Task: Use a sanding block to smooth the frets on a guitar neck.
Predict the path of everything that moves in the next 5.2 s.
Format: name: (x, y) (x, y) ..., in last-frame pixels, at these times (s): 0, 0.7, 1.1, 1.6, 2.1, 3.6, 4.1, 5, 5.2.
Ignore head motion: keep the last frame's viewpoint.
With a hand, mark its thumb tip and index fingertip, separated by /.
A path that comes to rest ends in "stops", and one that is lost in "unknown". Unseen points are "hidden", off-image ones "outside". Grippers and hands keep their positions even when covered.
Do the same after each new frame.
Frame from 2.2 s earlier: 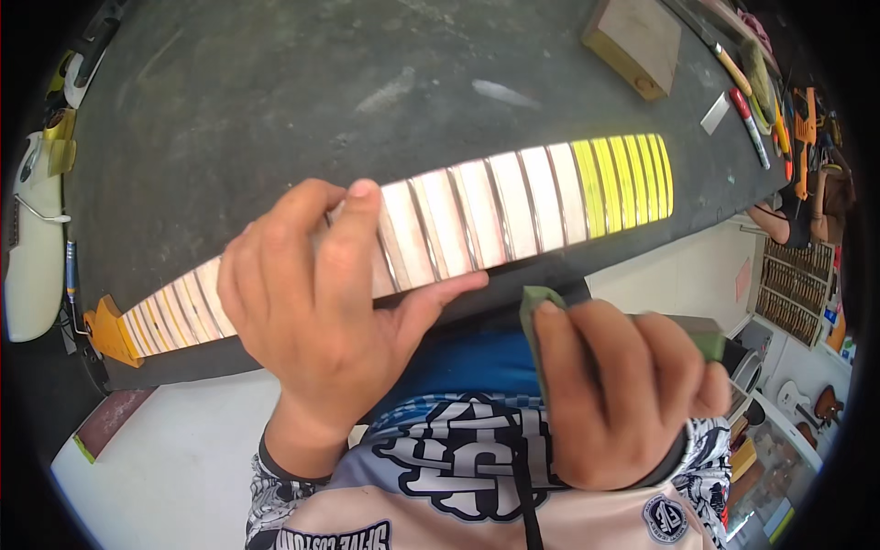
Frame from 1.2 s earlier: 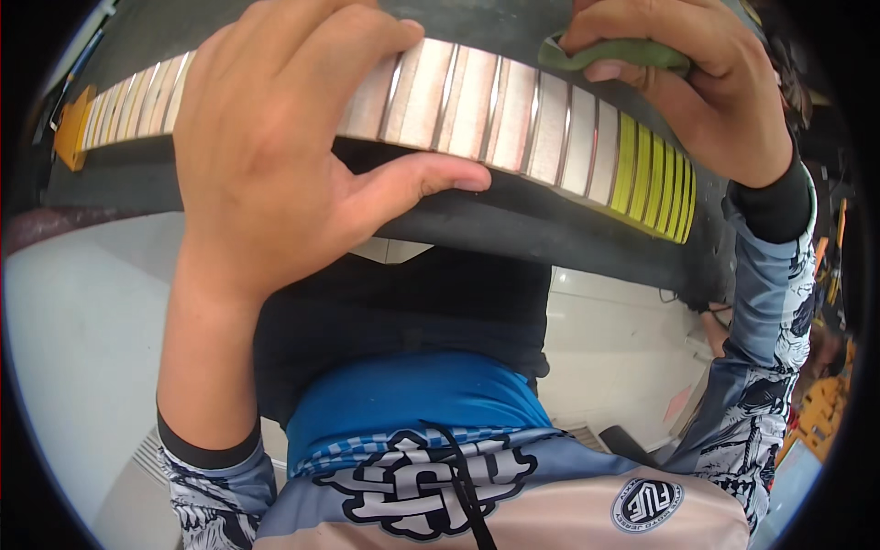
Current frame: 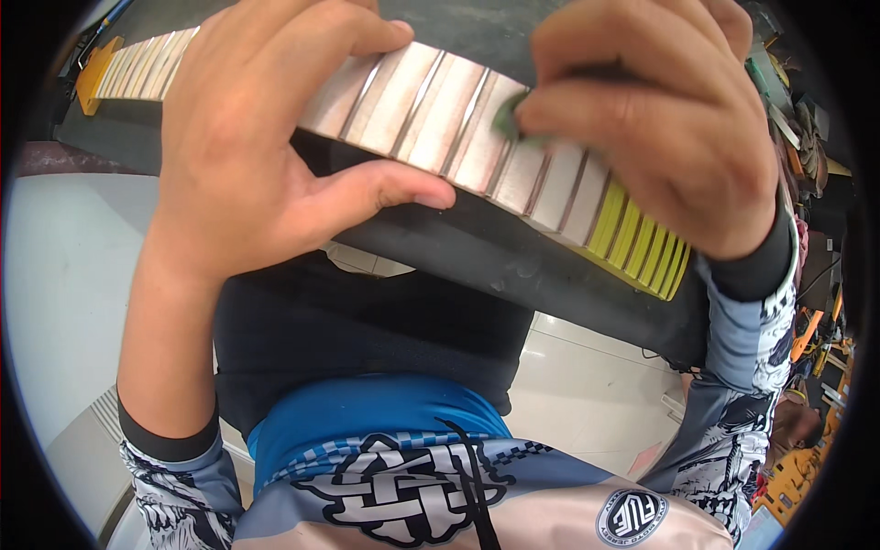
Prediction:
green sandpaper-wrapped sanding block: (525, 117) (502, 105) (512, 106) (499, 108) (462, 178) (490, 144) (469, 189) (499, 145) (475, 150)
left hand: (417, 195)/(401, 27) (403, 193)/(379, 35) (410, 198)/(391, 32) (405, 191)/(386, 29) (400, 188)/(380, 28) (410, 196)/(391, 31) (410, 189)/(394, 33) (429, 175)/(399, 34) (426, 173)/(390, 37)
right hand: (546, 126)/(534, 127) (504, 156)/(494, 150) (504, 133)/(491, 130) (491, 128)/(478, 128) (475, 113)/(462, 122) (535, 136)/(521, 127) (536, 171)/(515, 166) (555, 131)/(535, 121) (528, 114)/(509, 105)

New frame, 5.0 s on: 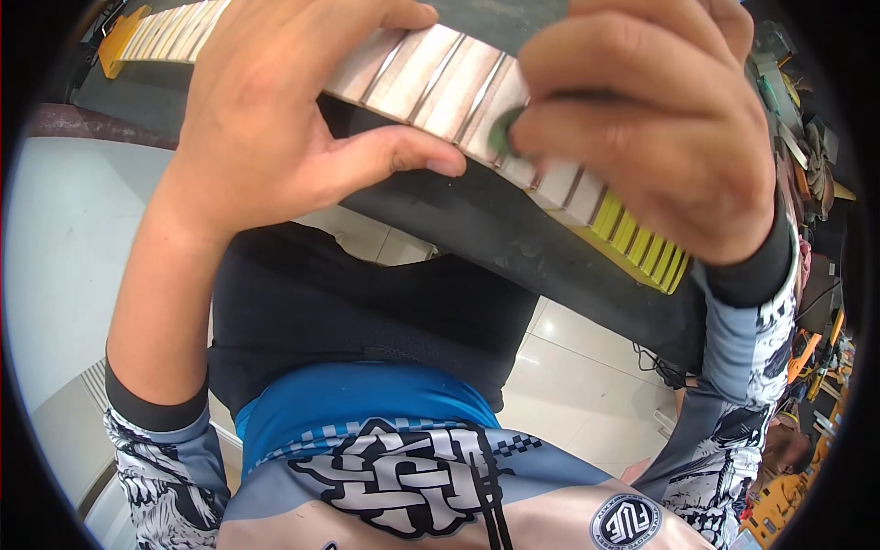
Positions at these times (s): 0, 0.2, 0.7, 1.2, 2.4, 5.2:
green sandpaper-wrapped sanding block: (509, 132) (484, 135) (531, 81) (524, 104) (482, 118) hidden
left hand: (436, 157)/(413, 13) (433, 155)/(405, 16) (418, 143)/(390, 16) (422, 151)/(389, 16) (417, 157)/(398, 22) (434, 161)/(412, 13)
right hand: (567, 122)/(547, 110) (540, 104)/(521, 92) (552, 116)/(544, 89) (539, 142)/(513, 115) (527, 118)/(523, 100) unknown

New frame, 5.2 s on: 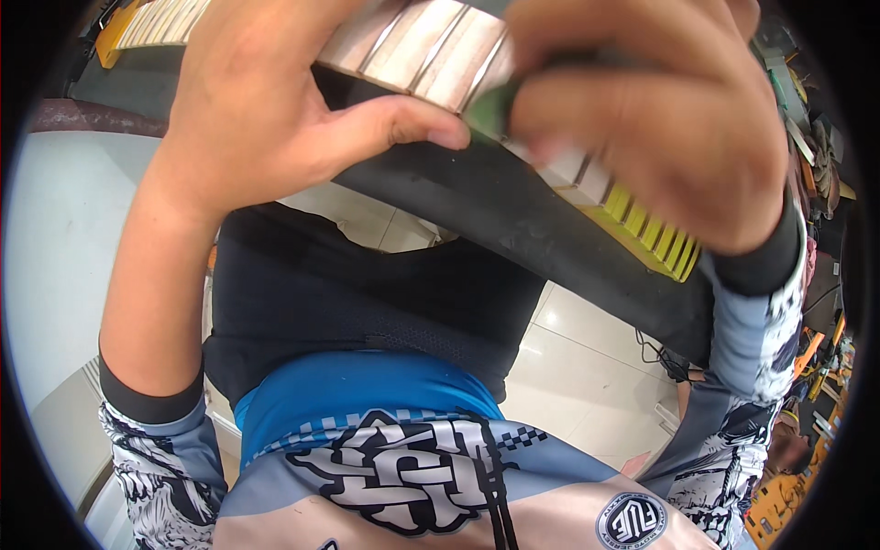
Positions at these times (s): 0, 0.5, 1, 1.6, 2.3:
green sandpaper-wrapped sanding block: hidden hidden hidden (501, 114) (533, 47)

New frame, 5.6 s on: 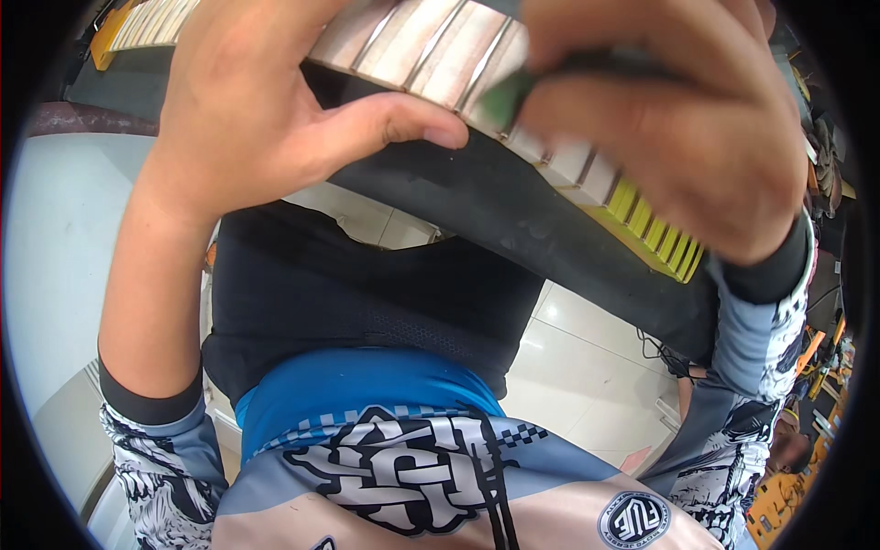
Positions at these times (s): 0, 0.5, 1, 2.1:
green sandpaper-wrapped sanding block: hidden hidden (587, 32) (512, 73)
left hand: (427, 123)/outside (430, 132)/outside (417, 171)/outside (414, 181)/outside

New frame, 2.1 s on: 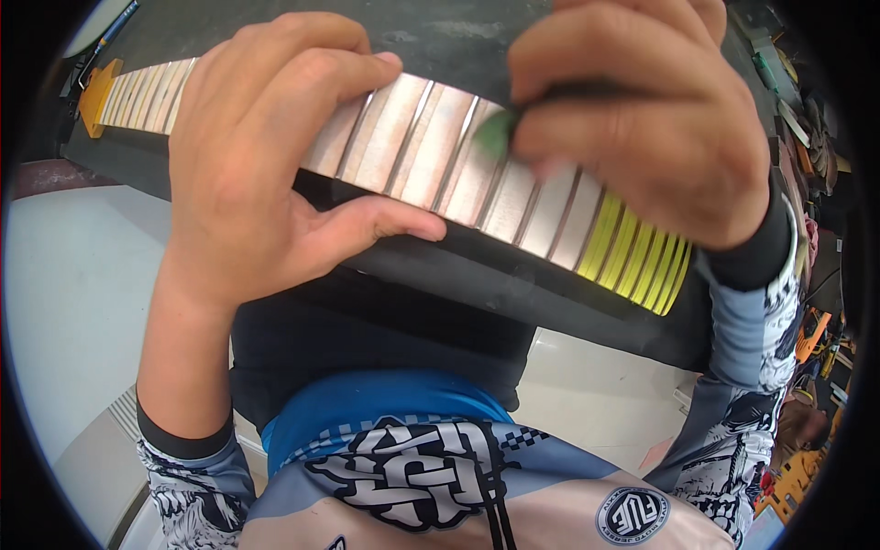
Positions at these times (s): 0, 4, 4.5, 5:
green sandpaper-wrapped sanding block: (502, 131) hidden hidden (615, 41)
left hand: (421, 230)/(387, 55) (417, 244)/(384, 62) (414, 241)/(386, 60) (411, 252)/(379, 66)

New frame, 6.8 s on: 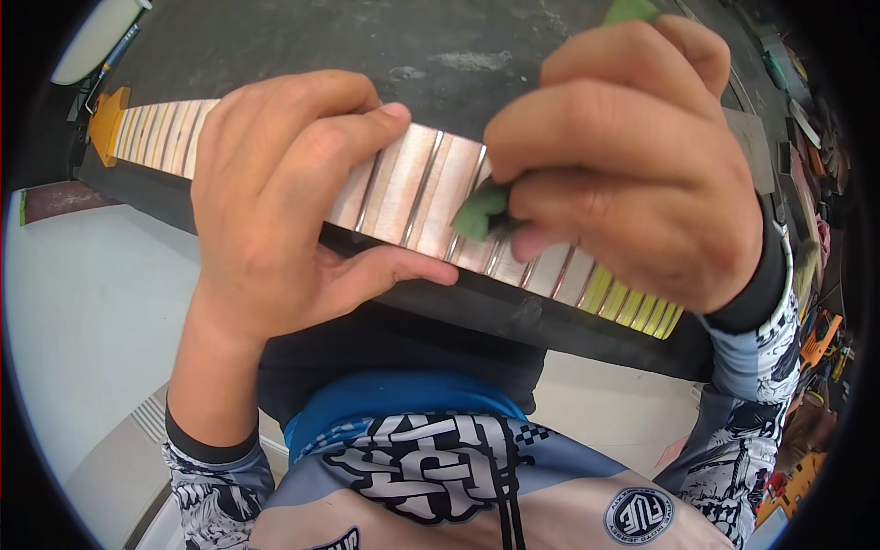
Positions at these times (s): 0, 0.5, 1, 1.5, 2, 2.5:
green sandpaper-wrapped sanding block: (488, 209) (493, 187) (506, 168) (498, 195) (509, 163) (485, 217)
right hand: (481, 158)/(479, 118) (503, 148)/(504, 109) (521, 154)/(528, 116) (537, 166)/(546, 132) (558, 149)/(569, 113) (543, 166)/(554, 129)

